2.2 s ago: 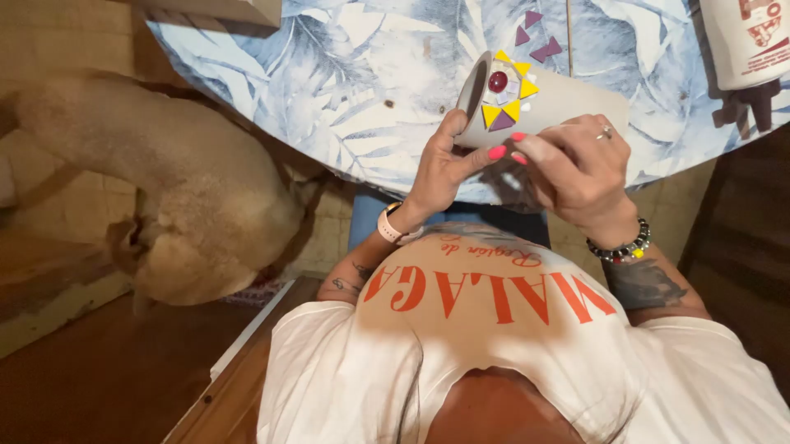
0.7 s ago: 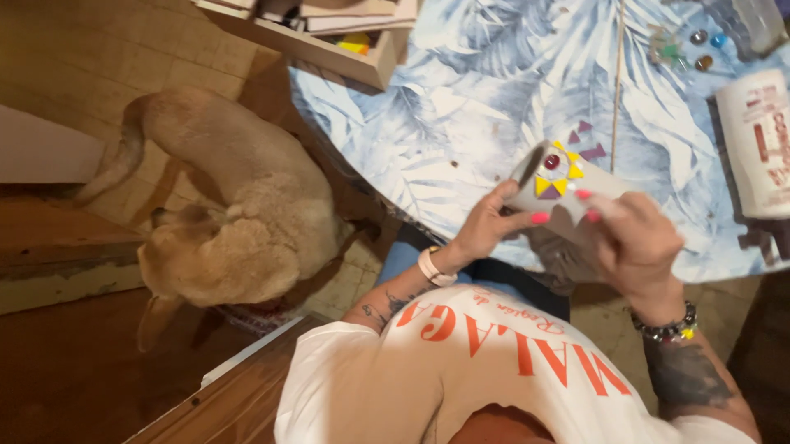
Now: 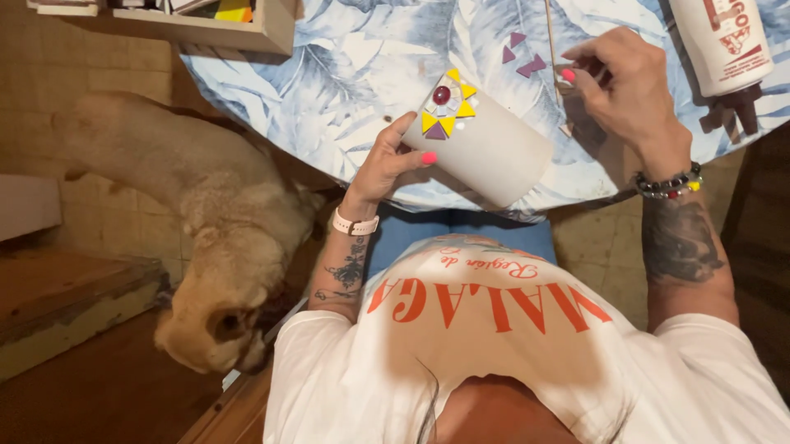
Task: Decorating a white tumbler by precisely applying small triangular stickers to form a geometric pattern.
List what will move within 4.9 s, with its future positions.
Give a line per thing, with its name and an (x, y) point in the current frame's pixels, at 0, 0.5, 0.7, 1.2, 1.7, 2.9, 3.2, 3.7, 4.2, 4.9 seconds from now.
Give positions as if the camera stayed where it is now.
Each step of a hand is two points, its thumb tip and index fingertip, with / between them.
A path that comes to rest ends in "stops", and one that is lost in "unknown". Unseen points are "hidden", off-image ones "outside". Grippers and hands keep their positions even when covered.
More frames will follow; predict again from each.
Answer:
white tumbler: (479, 143) (477, 144) (477, 144) (477, 142) (471, 141) (466, 132) stops
purple triangle tile: (537, 63) (537, 63) (537, 63) (537, 63) (532, 58) (534, 52) (514, 101) (524, 97) (515, 103) (618, 46)
left hand: (434, 155)/(439, 131) (431, 157)/(438, 119) (429, 159)/(435, 112) (431, 157)/(435, 115) (421, 158)/(431, 105) (420, 154)/(408, 140) (422, 153)/(432, 123) (425, 153)/(438, 120) (426, 151)/(438, 123) (424, 154)/(429, 133)
right hand: (578, 68)/(568, 56) (564, 59)/(554, 50) (576, 53)/(575, 45) (538, 73)/(532, 43) (531, 63)/(543, 34) (537, 48)/(545, 38) (513, 99)/(526, 85) (526, 89)/(527, 84) (511, 112)/(517, 87) (595, 52)/(626, 32)

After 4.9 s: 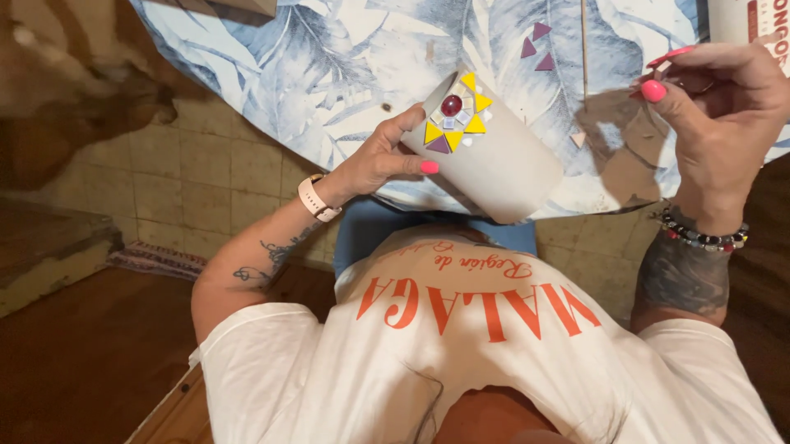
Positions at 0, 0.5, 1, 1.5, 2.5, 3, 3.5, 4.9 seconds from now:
white tumbler: (488, 152) (489, 150) (482, 152) (483, 151) (478, 149) (475, 151) stops
purple triangle tile: (546, 63) (546, 63) (546, 63) (539, 59) (511, 132) (470, 140) stops
purple triangle tile: (660, 68) (575, 96) hidden hidden hidden hidden hidden (544, 105)
left hand: (436, 167)/(443, 143) (436, 167)/(442, 140) (432, 166)/(432, 146) (431, 166)/(434, 145) (431, 164)/(411, 150) stops
right hand: (639, 76)/(679, 59) (583, 97)/(574, 84) (527, 73)/(553, 55) (508, 70)/(562, 60) (492, 137)/(514, 124) (457, 152)/(480, 132) (457, 148)/(477, 133) (477, 183)/(473, 153)

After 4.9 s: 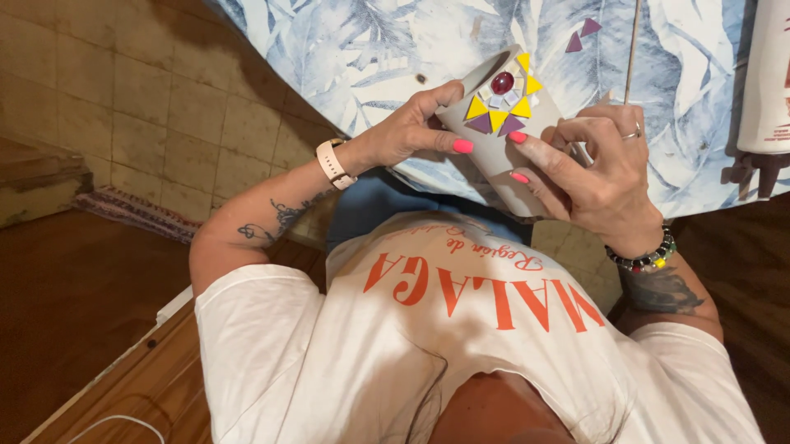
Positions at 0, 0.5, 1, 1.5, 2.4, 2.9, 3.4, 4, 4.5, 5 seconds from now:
white tumbler: (513, 136) (515, 136) (515, 137) (520, 155) (501, 132) (503, 136) stops
purple triangle tile: (573, 43) (573, 43) (573, 43) (573, 43) (579, 44) (579, 119) (553, 117) (556, 113) (560, 112) (541, 119)
purple triangle tile: (510, 125) (511, 124) (510, 127) (510, 149) (499, 120) stops
left hand: (468, 147)/(453, 128) (469, 145)/(451, 128) (467, 147)/(454, 130) (469, 158)/(458, 139) (459, 102)/(466, 71) (465, 100)/(494, 94) (469, 100)/(512, 97) stops
right hand: (516, 170)/(519, 138) (517, 167)/(520, 138) (521, 173)/(522, 144) (666, 47)/(661, 49) (555, 52)/(602, 48) (572, 127)/(588, 108) (543, 127)/(572, 109) (553, 121)/(566, 107) (561, 145)/(557, 127) (561, 126)/(578, 115)

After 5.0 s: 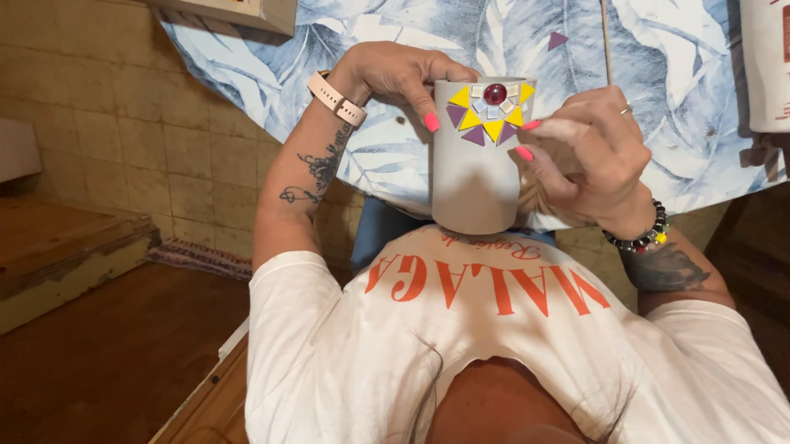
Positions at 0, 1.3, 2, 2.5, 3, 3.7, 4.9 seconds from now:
purple triangle tile: (557, 39) (557, 39) (557, 39) (557, 39) (559, 40) hidden (516, 124)
purple triangle tile: (506, 133) (508, 133) (509, 132) (505, 134) (496, 143) stops
purple triangle tile: (474, 136) (476, 136) (476, 135) (473, 136) (465, 144) stops
left hand: (436, 128)/(480, 115) (438, 129)/(476, 117) (437, 129)/(475, 117) (436, 130)/(474, 118) (428, 139)/(469, 127) (427, 137)/(470, 125) (424, 140)/(463, 126)
right hand: (520, 139)/(535, 127) (518, 139)/(529, 123) (518, 139)/(518, 135) (623, 46)/(626, 34) (552, 47)/(575, 34) (586, 56)/(587, 46) (526, 118)/(533, 115)

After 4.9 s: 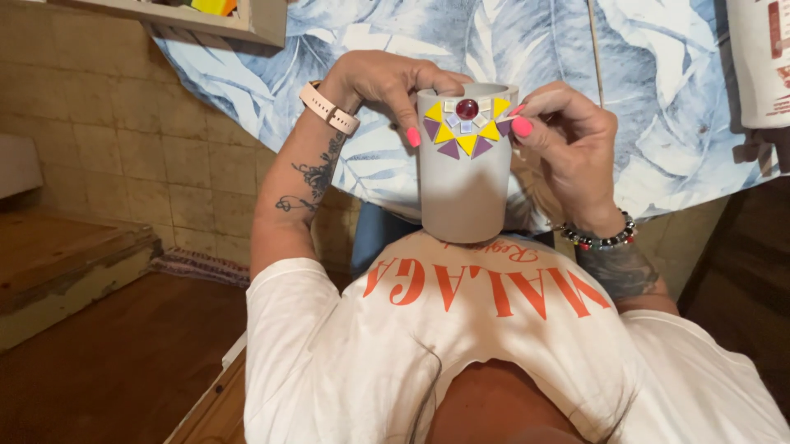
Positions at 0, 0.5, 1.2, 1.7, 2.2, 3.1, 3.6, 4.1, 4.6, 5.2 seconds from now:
purple triangle tile: (504, 126) (505, 126) (505, 120) hidden hidden (495, 118) (493, 122) (507, 122) (508, 115) (512, 112)
purple triangle tile with beige back: (587, 153) (587, 153) (587, 153) (587, 153) (587, 153) (587, 153) (587, 153) (587, 153) (592, 147) (617, 133)
left hand: (414, 144)/(452, 129) (414, 144)/(452, 131) (415, 143)/(456, 130) (414, 141)/(456, 127) (415, 140)/(459, 126) (417, 135)/(470, 122) (416, 140)/(474, 122) (421, 144)/(473, 124) (420, 138)/(468, 126) (419, 136)/(476, 118)
right hand: (514, 120)/(520, 116) (512, 120)/(525, 113) (506, 125)/(523, 115) (509, 169)/(503, 105) (500, 176)/(494, 108) (563, 177)/(589, 94) (528, 205)/(529, 143) (744, 123)/(725, 126) (592, 147)/(605, 140) (634, 139)/(615, 132)

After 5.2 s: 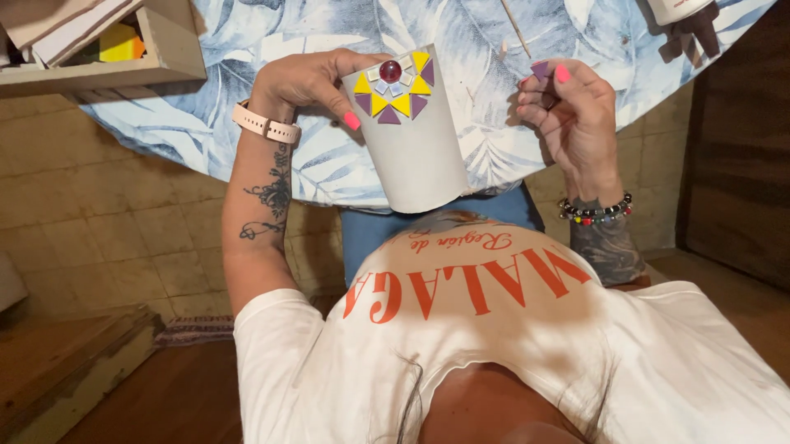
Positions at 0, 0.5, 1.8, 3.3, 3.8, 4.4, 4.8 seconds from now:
purple triangle tile: (388, 116) (388, 115) (397, 111) (397, 121) stops
purple triangle tile with beige back: (541, 70) (536, 75) (510, 71) hidden hidden hidden (507, 61)
thin wooden skewer: (516, 28) (516, 28) (516, 28) (516, 28) (440, 13) (385, 10) (385, 10)
left hand: (356, 126)/(406, 95) (357, 127)/(407, 98) (357, 125)/(401, 100) (359, 131)/(393, 109) (356, 129)/(395, 105) (362, 133)/(386, 113) (358, 132)/(385, 113)
right hand: (557, 71)/(540, 70) (559, 69)/(533, 77) (503, 74)/(515, 64) (507, 51)/(507, 40) (511, 13)/(527, 21) (460, 71)/(449, 85) (435, 95)/(422, 90)

